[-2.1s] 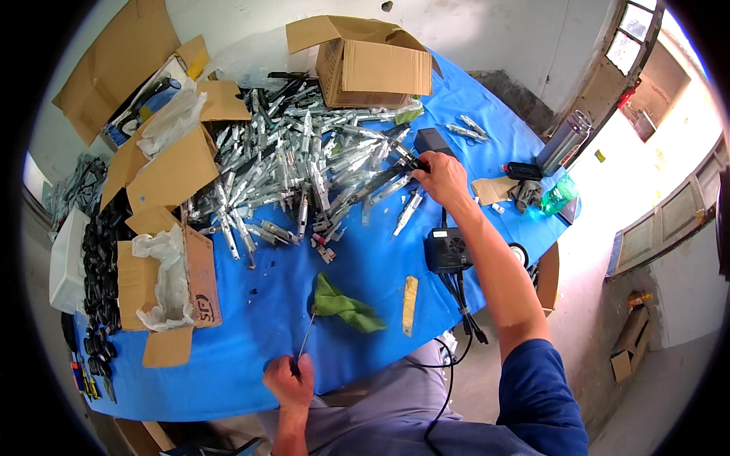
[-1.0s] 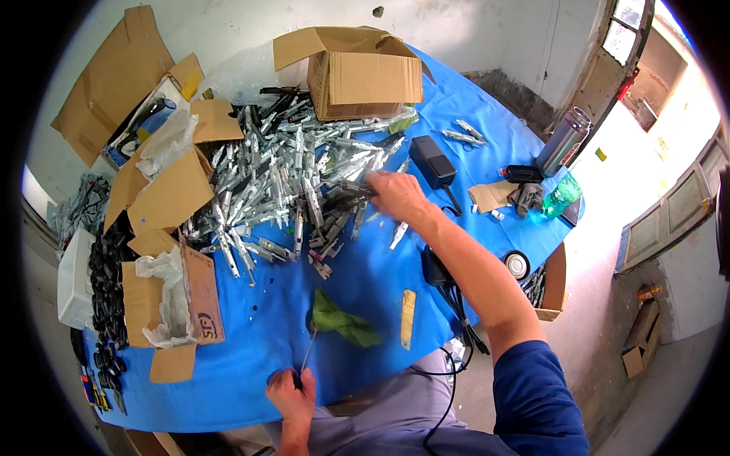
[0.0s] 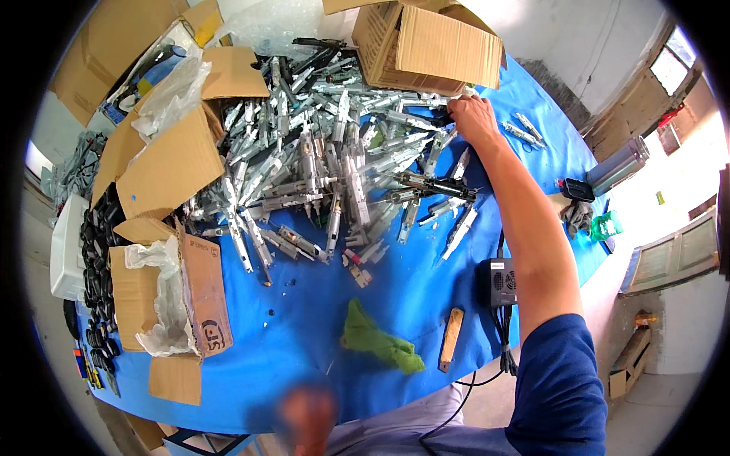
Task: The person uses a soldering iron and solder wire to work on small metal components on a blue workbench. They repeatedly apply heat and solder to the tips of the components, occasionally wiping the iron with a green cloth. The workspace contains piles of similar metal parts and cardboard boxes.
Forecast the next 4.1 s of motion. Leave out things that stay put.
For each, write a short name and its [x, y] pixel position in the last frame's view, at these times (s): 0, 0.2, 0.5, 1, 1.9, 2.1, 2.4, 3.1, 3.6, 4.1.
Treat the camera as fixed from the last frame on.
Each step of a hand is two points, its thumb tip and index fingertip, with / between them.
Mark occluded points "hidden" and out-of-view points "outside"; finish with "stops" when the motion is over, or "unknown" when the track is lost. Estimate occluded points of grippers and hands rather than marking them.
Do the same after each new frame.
blue-handled screwdriver: [323, 385] [323, 382] [321, 377] [313, 390] [314, 392] [313, 391] [313, 387] [306, 389] [343, 384] [363, 388]
black electric toothbrush core with metal tip: [428, 121] [446, 117] [480, 107] [468, 105] [468, 87] [467, 101] [466, 114] [431, 242] [333, 357] [336, 370]
black plastic outer casing: [430, 121] [448, 117] [478, 107] [467, 103] [466, 85] [465, 99] [466, 110] [429, 237] [331, 354] [334, 368]
left hand: [320, 391]/[313, 401] [319, 388]/[314, 398] [319, 382]/[312, 398] [320, 388]/[315, 398] [318, 393]/[317, 401] [318, 389]/[318, 397] [317, 387]/[316, 394] [310, 393]/[315, 403] [340, 396]/[348, 396] [357, 405]/[364, 408]
right hand: [460, 116]/[455, 114] [479, 113]/[475, 111] [500, 121]/[503, 117] [486, 121]/[490, 113] [488, 103]/[494, 104] [481, 114]/[489, 120] [475, 125]/[482, 136] [440, 266]/[433, 261] [350, 385]/[348, 353] [354, 392]/[348, 365]

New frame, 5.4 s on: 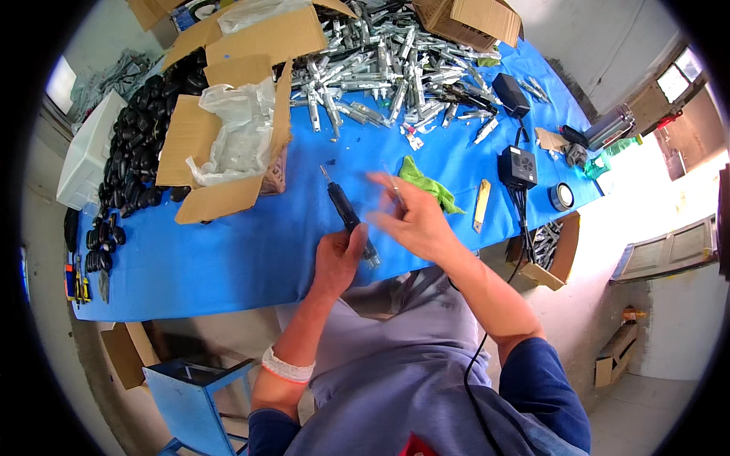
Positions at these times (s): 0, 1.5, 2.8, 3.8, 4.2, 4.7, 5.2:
blue-handled screwdriver: [400, 205] [418, 203] [425, 246] [547, 145] [569, 9] [521, 147] [431, 220]
black electric toothbrush core with metal tip: [348, 217] [377, 216] [386, 258] [362, 252] [337, 241] [336, 234] [354, 236]
black plastic outer casing: [344, 210] [392, 172] hidden [571, 117] outside hidden hidden
left hand: [362, 227]/[357, 255] [380, 246]/[365, 262] [397, 273]/[397, 297] [373, 263]/[375, 295] [347, 249]/[355, 279] [347, 240]/[354, 270] [370, 250]/[371, 278]
right hand: [376, 219]/[375, 183] [395, 148]/[393, 178] [391, 271]/[375, 227] [572, 126]/[577, 112] outside [549, 86]/[523, 90] [426, 197]/[417, 197]

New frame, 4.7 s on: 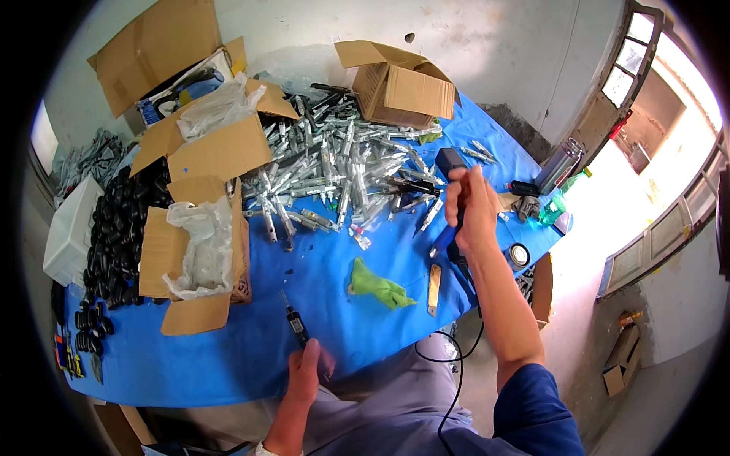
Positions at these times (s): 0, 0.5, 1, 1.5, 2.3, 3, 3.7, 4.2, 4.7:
blue-handled screwdriver: [459, 234] [385, 314] [378, 327] [398, 358] [389, 338] [367, 346] [399, 345] [362, 340] [388, 354]
black electric toothbrush core with metal tip: [302, 335] [319, 336] [326, 336] [334, 364] [326, 376] [326, 375] [330, 373] [332, 373] [336, 372]
left hand: [312, 341]/[324, 364] [334, 347]/[340, 370] [338, 346]/[345, 365] [343, 368]/[353, 388] [313, 367]/[339, 394] [313, 365]/[334, 393] [319, 363]/[337, 392] [317, 362]/[341, 389] [323, 364]/[342, 392]
right hand: [479, 165]/[454, 176] [376, 296]/[369, 295] [378, 330]/[368, 325] [406, 375]/[395, 354] [408, 357]/[397, 346] [374, 365]/[370, 360] [408, 368]/[399, 355] [373, 365]/[361, 347] [390, 370]/[382, 347]

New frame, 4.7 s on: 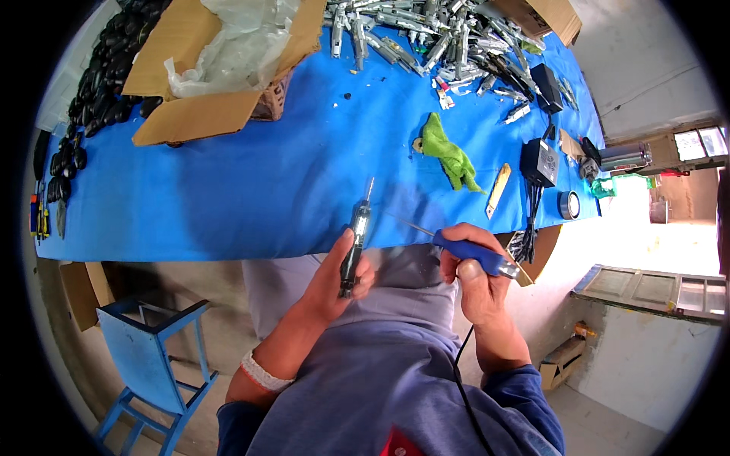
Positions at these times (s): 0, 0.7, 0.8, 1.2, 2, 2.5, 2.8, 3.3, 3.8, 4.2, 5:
blue-handled screwdriver: [454, 245] [478, 216] [472, 213] [459, 209] [458, 206] [453, 202] [452, 203] [442, 197] [431, 180] [469, 204] [458, 209]
black electric toothbrush core with metal tip: [356, 245] [365, 238] [366, 238] [370, 238] stops
left hand: [343, 230]/[355, 274] [354, 228]/[362, 272] [353, 227]/[363, 272] [359, 229]/[365, 270] [360, 228]/[365, 269] [361, 228]/[367, 269] [363, 229]/[367, 265] [362, 225]/[369, 271] [371, 229]/[372, 272] [366, 228]/[370, 274] [360, 229]/[368, 275]
right hand: [450, 267]/[447, 232] [576, 217]/[515, 219] [570, 213]/[511, 215] [566, 215]/[497, 216] [555, 198]/[498, 211] [547, 191]/[493, 204] [547, 190]/[492, 204] [540, 183]/[470, 191] [494, 142]/[454, 166] [570, 202]/[510, 219] [552, 204]/[497, 225]

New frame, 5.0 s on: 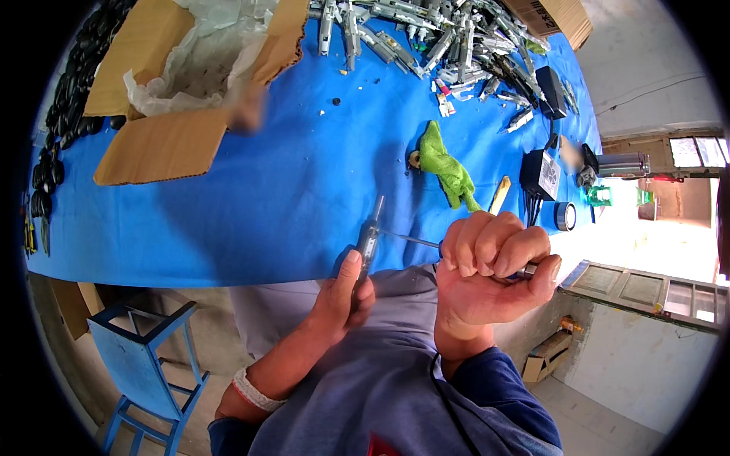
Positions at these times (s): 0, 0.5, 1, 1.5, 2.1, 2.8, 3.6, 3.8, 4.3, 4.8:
blue-handled screwdriver: [462, 252] [462, 248] [463, 248] [463, 246] [453, 244] [479, 259] [464, 256] [462, 259] [454, 243] [459, 241]
right hand: [563, 254]/[503, 272] [563, 247]/[503, 264] [565, 248]/[502, 265] [560, 241]/[503, 260] [556, 238]/[499, 251] [571, 267]/[518, 275] [561, 259]/[507, 272] [558, 272]/[501, 282] [561, 254]/[486, 239] [564, 236]/[507, 247]

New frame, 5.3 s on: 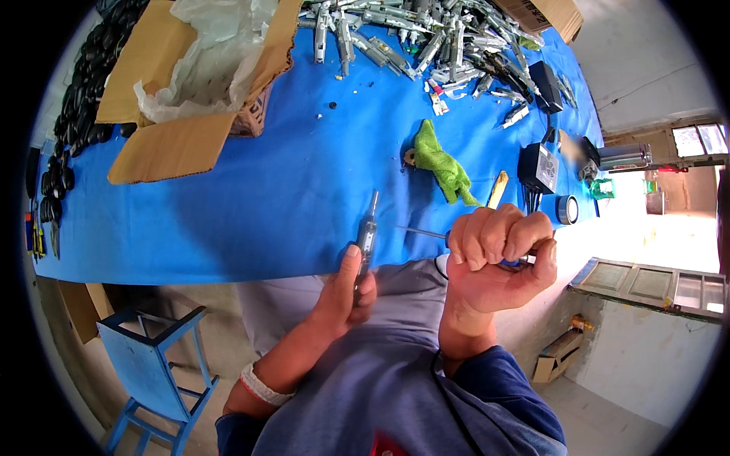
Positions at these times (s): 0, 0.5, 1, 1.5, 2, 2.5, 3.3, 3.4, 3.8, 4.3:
blue-handled screwdriver: [463, 243] [457, 244] [452, 241] [442, 234] [444, 214] [456, 221] [455, 247] stops
right hand: [559, 240]/[513, 257] [556, 244]/[501, 258] [552, 241]/[494, 254] [546, 239]/[490, 245] [531, 202]/[487, 232] [547, 192]/[504, 205] [553, 252]/[496, 269] [554, 253]/[497, 270] [559, 250]/[502, 268] [555, 245]/[499, 266]

